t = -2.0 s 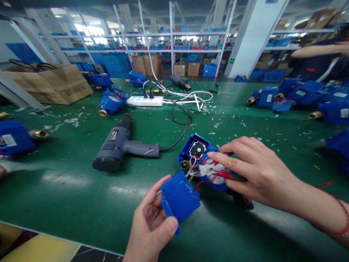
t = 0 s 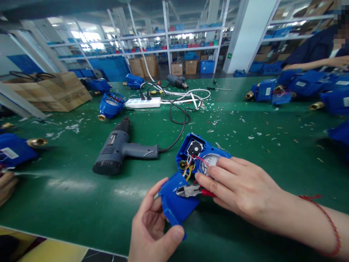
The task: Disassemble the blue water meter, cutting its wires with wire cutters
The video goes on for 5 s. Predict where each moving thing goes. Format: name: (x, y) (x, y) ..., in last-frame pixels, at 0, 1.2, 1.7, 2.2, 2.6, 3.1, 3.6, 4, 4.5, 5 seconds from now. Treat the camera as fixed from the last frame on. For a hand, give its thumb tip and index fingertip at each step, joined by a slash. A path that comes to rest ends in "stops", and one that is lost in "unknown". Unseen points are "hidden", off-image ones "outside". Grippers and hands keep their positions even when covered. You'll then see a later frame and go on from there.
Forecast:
red-handled wire cutters: (202, 191) (203, 199) (202, 189) (201, 186) (208, 194) (200, 184) (215, 211) (213, 230) (229, 213) (223, 205)
blue wired meter module with flap: (178, 199) (177, 199) (181, 199) (180, 198) (178, 198) (179, 197) (175, 196) (186, 201) (186, 201) (188, 207)
left hand: (186, 223)/(167, 181) (182, 224)/(168, 181) (182, 228)/(170, 181) (184, 223)/(169, 180) (179, 219)/(166, 179) (183, 220)/(166, 179) (174, 205)/(161, 180) (176, 224)/(176, 209) (172, 193)/(169, 176) (181, 197)/(182, 196)
right hand: (206, 188)/(198, 180) (207, 187)/(198, 179) (206, 181)/(195, 172) (205, 181)/(196, 173) (212, 191)/(199, 178) (205, 178)/(196, 172) (228, 207)/(211, 193) (223, 226)/(207, 209) (240, 213)/(226, 198) (231, 204)/(220, 190)

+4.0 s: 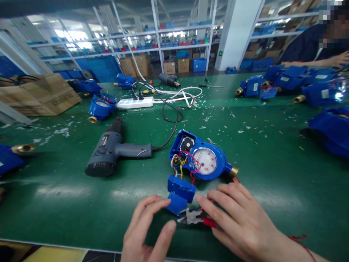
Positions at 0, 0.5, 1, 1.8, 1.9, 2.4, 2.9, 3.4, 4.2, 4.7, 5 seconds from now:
red-handled wire cutters: (203, 218) (218, 202) (213, 195) (207, 194) (208, 192) (221, 202) (213, 194) (213, 194) (258, 188) (221, 194) (217, 190)
blue wired meter module with flap: (179, 195) (179, 195) (181, 201) (180, 202) (180, 203) (180, 202) (184, 206) (183, 207) (176, 202) (181, 205) (182, 205)
left hand: (169, 217)/(169, 204) (165, 189)/(163, 173) (174, 191)/(175, 191) (172, 194)/(175, 191) (172, 193)/(175, 192) (173, 190)/(173, 191) (178, 192)/(177, 194) (177, 194)/(176, 193) (174, 187)/(173, 186) (177, 188)/(173, 187) (177, 188)/(173, 189)
right hand: (213, 214)/(198, 200) (228, 201)/(216, 188) (220, 194)/(210, 181) (215, 194)/(206, 181) (215, 194)/(206, 181) (233, 201)/(221, 189) (221, 191)/(209, 179) (220, 190)/(210, 181) (253, 190)/(242, 179) (229, 190)/(217, 177) (222, 185)/(212, 174)

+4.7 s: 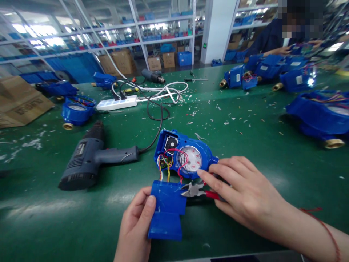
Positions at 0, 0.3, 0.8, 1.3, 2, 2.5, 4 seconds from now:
red-handled wire cutters: (206, 191) (202, 188) (203, 189) (209, 194) (220, 195) (194, 194) (200, 196)
blue wired meter module with flap: (167, 209) (167, 209) (165, 210) (167, 213) (169, 206) (171, 207) (179, 209)
left hand: (160, 192)/(159, 190) (160, 192)/(159, 193) (159, 193)/(160, 195) (159, 191)/(163, 192) (159, 191)/(160, 184) (162, 197)/(164, 188) (170, 199)/(164, 191)
right hand: (214, 187)/(201, 174) (207, 182)/(197, 172) (208, 185)/(199, 176) (218, 186)/(203, 179) (234, 192)/(217, 178) (202, 194)/(190, 180) (206, 194)/(193, 178)

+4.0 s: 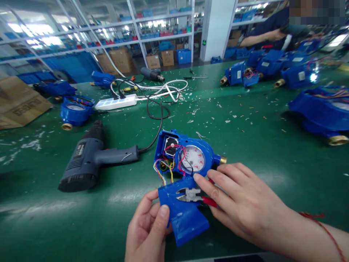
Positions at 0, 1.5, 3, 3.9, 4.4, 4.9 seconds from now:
red-handled wire cutters: (203, 196) (196, 199) (199, 197) (229, 200) (211, 208) (196, 220)
blue wired meter module with flap: (182, 210) (184, 210) (187, 212) (169, 201) (177, 198) (177, 197)
left hand: (173, 200)/(166, 191) (172, 207)/(164, 193) (181, 205)/(172, 195) (164, 199)/(162, 190) (172, 198)/(166, 194) (173, 202)/(166, 198)
right hand: (209, 194)/(195, 178) (209, 199)/(191, 180) (207, 194)/(192, 181) (242, 200)/(219, 181) (228, 227)/(208, 197) (211, 228)/(194, 200)

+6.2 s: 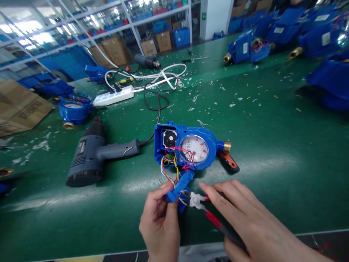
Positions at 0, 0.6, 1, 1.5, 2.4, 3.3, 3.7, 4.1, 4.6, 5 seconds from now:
red-handled wire cutters: (207, 207) (202, 197) (203, 203) (204, 210) (208, 206) (203, 208) (203, 206) (200, 202) (247, 185) (236, 203)
right hand: (235, 225)/(201, 191) (219, 198)/(193, 179) (226, 209)/(195, 188) (230, 226)/(198, 194) (230, 215)/(203, 194) (224, 218)/(198, 192) (225, 213)/(199, 194) (219, 206)/(196, 190) (239, 193)/(217, 167) (256, 209)/(231, 185)

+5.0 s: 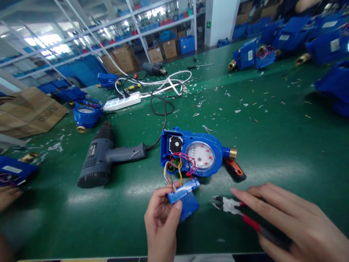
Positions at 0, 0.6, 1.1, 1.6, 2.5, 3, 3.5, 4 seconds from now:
red-handled wire cutters: (243, 212) (239, 219) (214, 226) (226, 214) (238, 209) (229, 212) (214, 209) (214, 207)
left hand: (178, 197)/(172, 191) (177, 190)/(177, 194) (192, 220)/(189, 210) (153, 190)/(153, 190) (153, 191)/(162, 196) (179, 201)/(176, 197) (181, 203)/(176, 200) (180, 203)/(175, 200)
right hand: (265, 220)/(238, 193) (256, 219)/(230, 196) (229, 219)/(206, 203) (241, 214)/(219, 194) (244, 222)/(225, 185) (249, 223)/(222, 199) (234, 222)/(211, 191) (231, 216)/(209, 192)

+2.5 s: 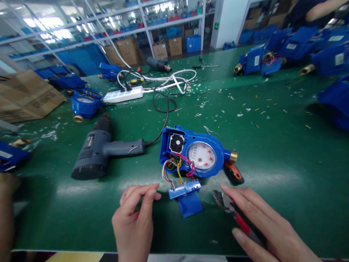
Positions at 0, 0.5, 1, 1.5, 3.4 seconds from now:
red-handled wire cutters: (236, 213) (226, 214) (211, 210) (211, 208) (237, 215)
left hand: (151, 188)/(158, 194) (175, 200)/(174, 196) (178, 203)/(173, 199) (177, 202)/(172, 199) (144, 196)/(150, 194)
right hand: (240, 225)/(225, 188) (245, 227)/(220, 201) (230, 225)/(210, 192) (228, 219)/(207, 193) (252, 219)/(229, 196)

